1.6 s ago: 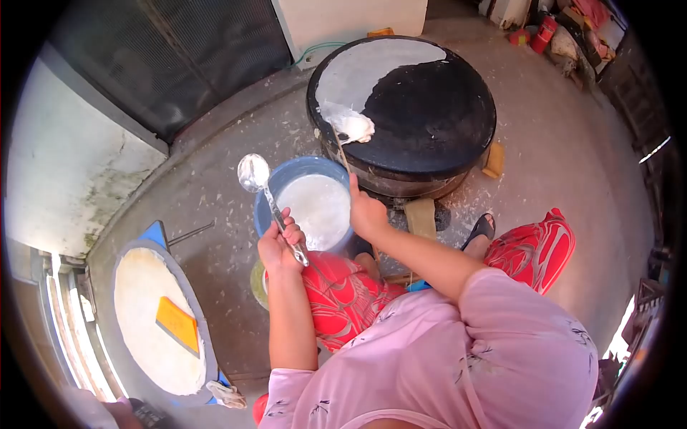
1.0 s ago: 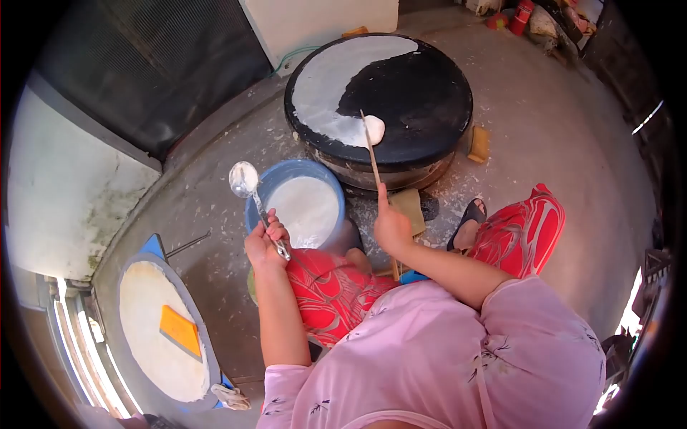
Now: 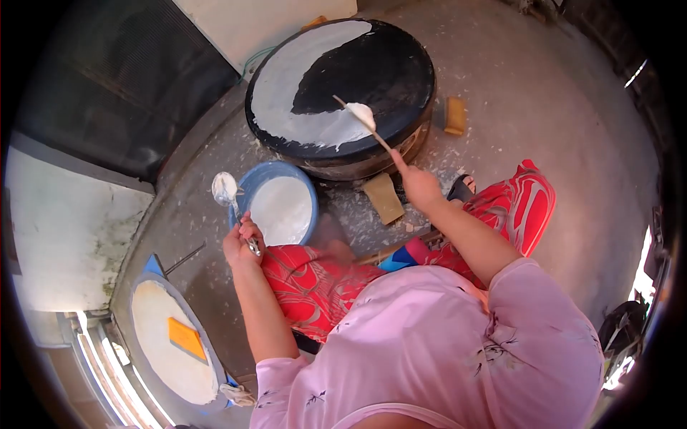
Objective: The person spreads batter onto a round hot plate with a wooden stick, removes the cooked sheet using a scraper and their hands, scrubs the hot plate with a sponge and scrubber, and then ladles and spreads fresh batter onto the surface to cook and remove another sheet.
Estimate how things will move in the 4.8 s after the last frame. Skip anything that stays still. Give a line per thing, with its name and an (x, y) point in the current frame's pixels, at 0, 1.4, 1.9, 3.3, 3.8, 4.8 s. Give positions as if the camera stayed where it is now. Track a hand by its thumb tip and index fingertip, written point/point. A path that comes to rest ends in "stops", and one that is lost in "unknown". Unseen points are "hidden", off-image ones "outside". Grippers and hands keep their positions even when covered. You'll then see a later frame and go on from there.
wooden spreading stick: (380, 139) (425, 84) (419, 77) (415, 35) (372, 54) (351, 81)
metal ladle: (236, 211) (251, 185) (249, 181) (249, 177) (242, 188) (239, 195)
left hand: (237, 221)/(246, 212) (247, 200)/(256, 189) (246, 198)/(256, 187) (247, 197)/(258, 185) (243, 206)/(252, 195) (239, 211)/(248, 200)
right hand: (405, 182)/(392, 153) (452, 106)/(439, 89) (454, 80)/(439, 69) (427, 45)/(421, 43) (393, 59)/(388, 58) (371, 85)/(365, 82)

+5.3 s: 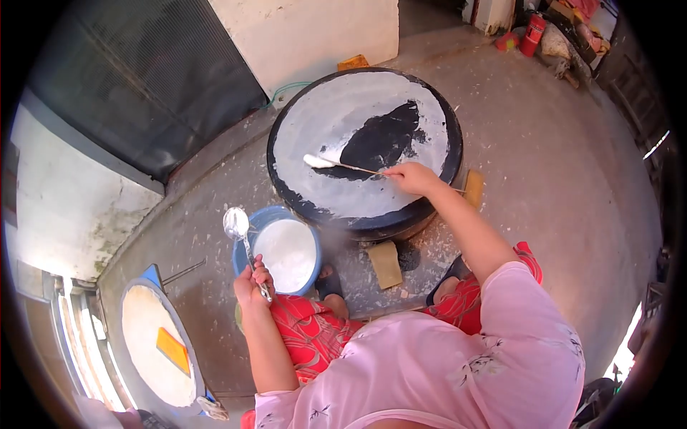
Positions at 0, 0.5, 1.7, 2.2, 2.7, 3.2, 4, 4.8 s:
wooden spreading stick: (368, 172) (357, 181) (427, 146) (439, 147) (460, 143) (428, 168) (381, 197) (388, 213)
right hand: (394, 173)/(387, 169) (387, 206)/(374, 190) (439, 174)/(435, 159) (454, 170)/(453, 159) (463, 152)/(459, 147) (438, 175)/(434, 170) (400, 209)/(395, 202) (408, 241)/(403, 221)

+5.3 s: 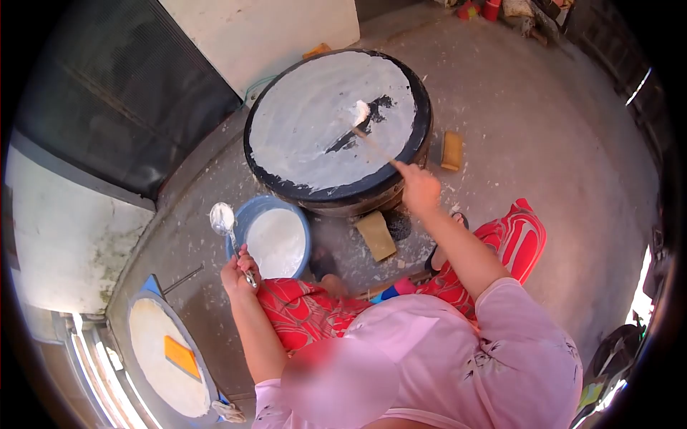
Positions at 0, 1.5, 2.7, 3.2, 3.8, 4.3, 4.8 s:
wooden spreading stick: (386, 157) (419, 150) (370, 193) (384, 177) (417, 167) (426, 148) (410, 156)
metal ladle: (234, 242) (243, 251) (311, 185) (277, 189) (241, 257) (267, 256) (265, 258)
left hand: (232, 255)/(242, 245) (245, 261)/(252, 262) (321, 218)/(327, 222) (271, 227)/(283, 206) (232, 287)/(242, 282) (252, 282)/(258, 274) (240, 311)/(242, 303)
right hand: (410, 183)/(400, 164) (432, 174)/(426, 165) (384, 213)/(377, 202) (394, 196)/(393, 186) (425, 192)/(424, 166) (435, 165)/(431, 149) (422, 169)/(417, 157)

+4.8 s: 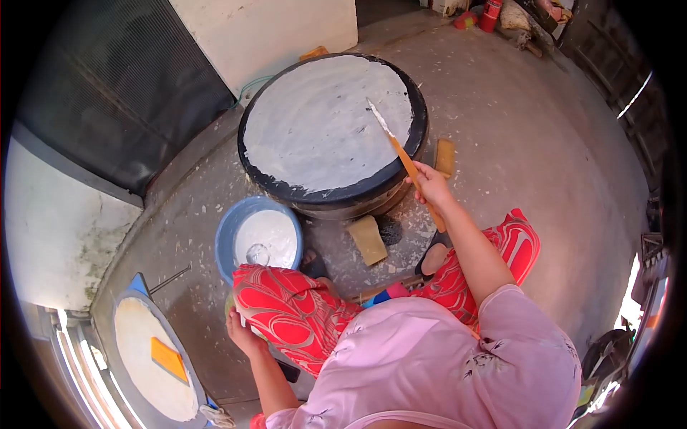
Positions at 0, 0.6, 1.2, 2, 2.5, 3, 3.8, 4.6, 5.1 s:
wooden spreading stick: (407, 161) (414, 158) (383, 168) (387, 153) (365, 133) (371, 135) (303, 132) (316, 163) (307, 164)
left hand: (231, 313)/(233, 305) (238, 310)/(227, 297) stops
right hand: (418, 175)/(413, 162) (419, 178)/(414, 166) (395, 190)/(392, 176) (407, 181)/(405, 162) (383, 148)/(378, 136) (385, 152)/(379, 144) (328, 147)/(322, 138) (350, 178)/(342, 171) (340, 188)/(333, 172)

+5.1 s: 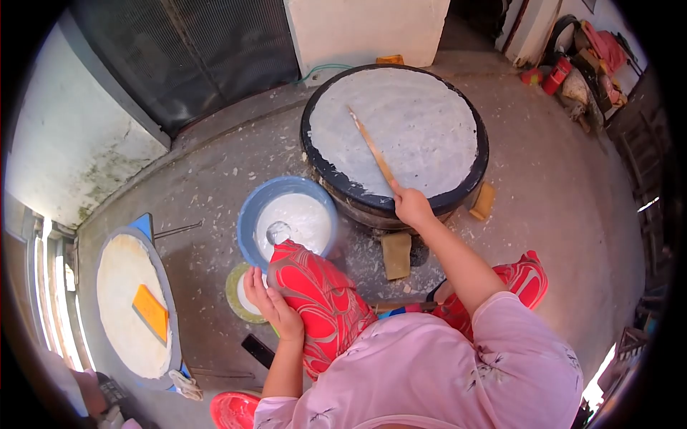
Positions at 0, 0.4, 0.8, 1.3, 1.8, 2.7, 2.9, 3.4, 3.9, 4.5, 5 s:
wooden spreading stick: (383, 166) (413, 167) (287, 251) (271, 280) (273, 276) (269, 260) (281, 210) (310, 212) stops
off-white cloth rag: (186, 385) (186, 385) (186, 385) (186, 385) (186, 385) (186, 385) (186, 385) (186, 385) (159, 363) (386, 403) (523, 419)
left hand: (270, 289)/(259, 271) (252, 289)/(242, 276) (278, 321)/(262, 319) (281, 324)/(286, 326) (269, 320)/(277, 323) (267, 315)/(270, 319) (265, 319)/(254, 317) (186, 344)/(167, 344) (148, 373)/(150, 366) outside/(310, 426) outside
right hand: (398, 199)/(395, 181) (423, 207)/(423, 185) (312, 254)/(295, 246) (279, 280)/(280, 276) (284, 275)/(275, 275) (278, 254)/(270, 254) (305, 216)/(291, 209) (330, 233)/(325, 229) (356, 224)/(350, 222) (467, 400)/(388, 392) (520, 389)/outside

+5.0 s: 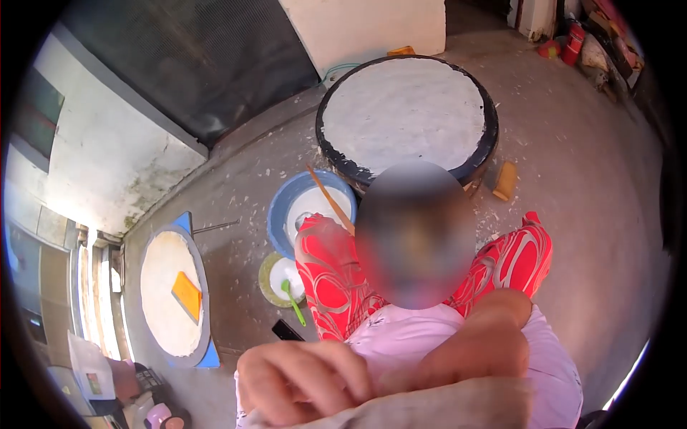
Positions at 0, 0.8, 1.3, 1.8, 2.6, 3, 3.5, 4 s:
off-white cloth rag: (440, 408) (435, 352) (428, 350) (405, 361) (375, 354) (359, 381) (376, 324) (367, 332)
left hand: (254, 427)/outside (367, 349)/(410, 334) (362, 337)/(406, 312) (357, 317)/(410, 302) (341, 327)/(396, 303) (337, 319)/(385, 298) (289, 334)/(350, 310) (321, 317)/(375, 304)
right hand: (458, 368)/(415, 419) (413, 321)/(431, 303) (375, 344)/(400, 325) (479, 393)/(472, 393) outside outside outside (400, 357)/(407, 321)

